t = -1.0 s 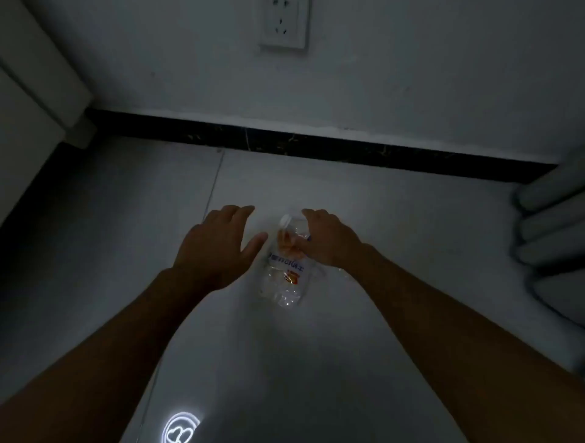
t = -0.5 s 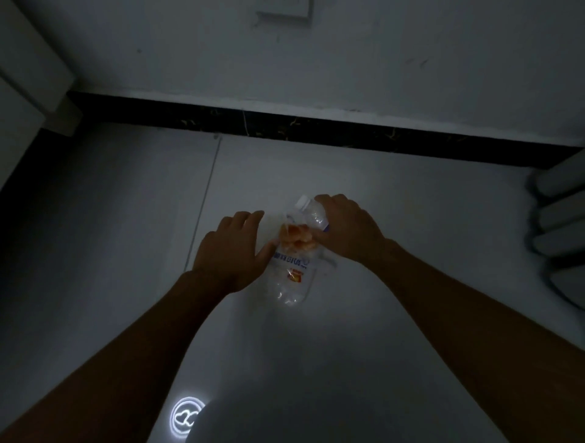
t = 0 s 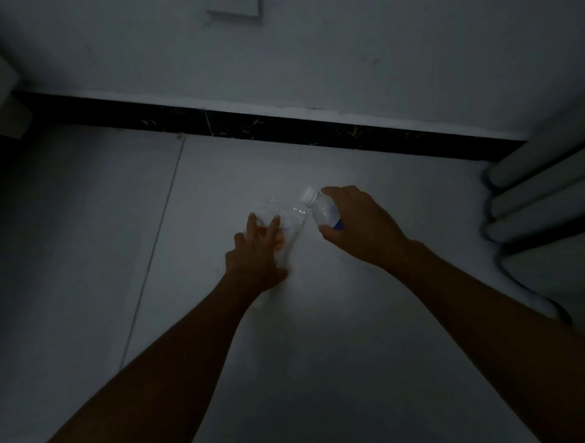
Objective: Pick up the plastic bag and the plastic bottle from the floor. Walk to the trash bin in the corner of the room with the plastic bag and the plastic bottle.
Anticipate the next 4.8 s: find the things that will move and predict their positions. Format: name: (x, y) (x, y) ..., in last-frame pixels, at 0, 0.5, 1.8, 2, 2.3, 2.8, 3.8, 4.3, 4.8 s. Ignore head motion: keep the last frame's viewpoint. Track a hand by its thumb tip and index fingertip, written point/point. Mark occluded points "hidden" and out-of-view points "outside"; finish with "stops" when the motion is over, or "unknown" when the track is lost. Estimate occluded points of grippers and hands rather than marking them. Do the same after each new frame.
clear plastic bag with orange print: (278, 237) (263, 201) hidden hidden hidden hidden hidden hidden hidden
plastic bottle with blue label: (338, 225) (344, 212) hidden hidden hidden hidden hidden hidden hidden
left hand: (291, 273)/(276, 215) (252, 233)/(261, 188) unknown
right hand: (318, 228)/(325, 188) (322, 214)/(330, 170) unknown

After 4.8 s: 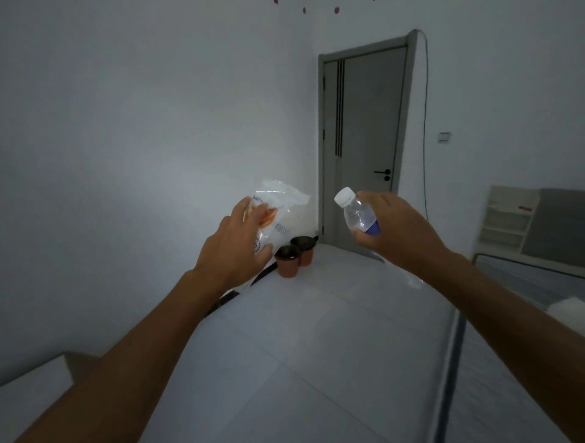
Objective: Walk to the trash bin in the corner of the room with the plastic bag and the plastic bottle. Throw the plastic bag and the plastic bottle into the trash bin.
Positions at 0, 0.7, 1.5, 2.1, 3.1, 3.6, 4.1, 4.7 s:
clear plastic bag with orange print: (271, 223) (283, 172) (306, 152) (309, 146) (292, 149) (284, 156) (286, 183) (289, 224)
plastic bottle with blue label: (375, 233) (321, 180) (332, 155) (330, 149) (306, 148) (299, 155) (300, 179) (302, 216)
left hand: (273, 247)/(266, 207) (284, 180)/(281, 163) (307, 158)/(305, 148) (310, 151)/(307, 142) (294, 152)/(289, 145) (287, 160)/(281, 153) (289, 186)/(282, 180) (293, 224)/(285, 223)
right hand: (354, 232)/(360, 197) (312, 180)/(315, 165) (326, 155)/(328, 147) (325, 149)/(327, 143) (303, 148)/(301, 144) (296, 155)/(294, 150) (297, 179)/(294, 176) (300, 216)/(297, 214)

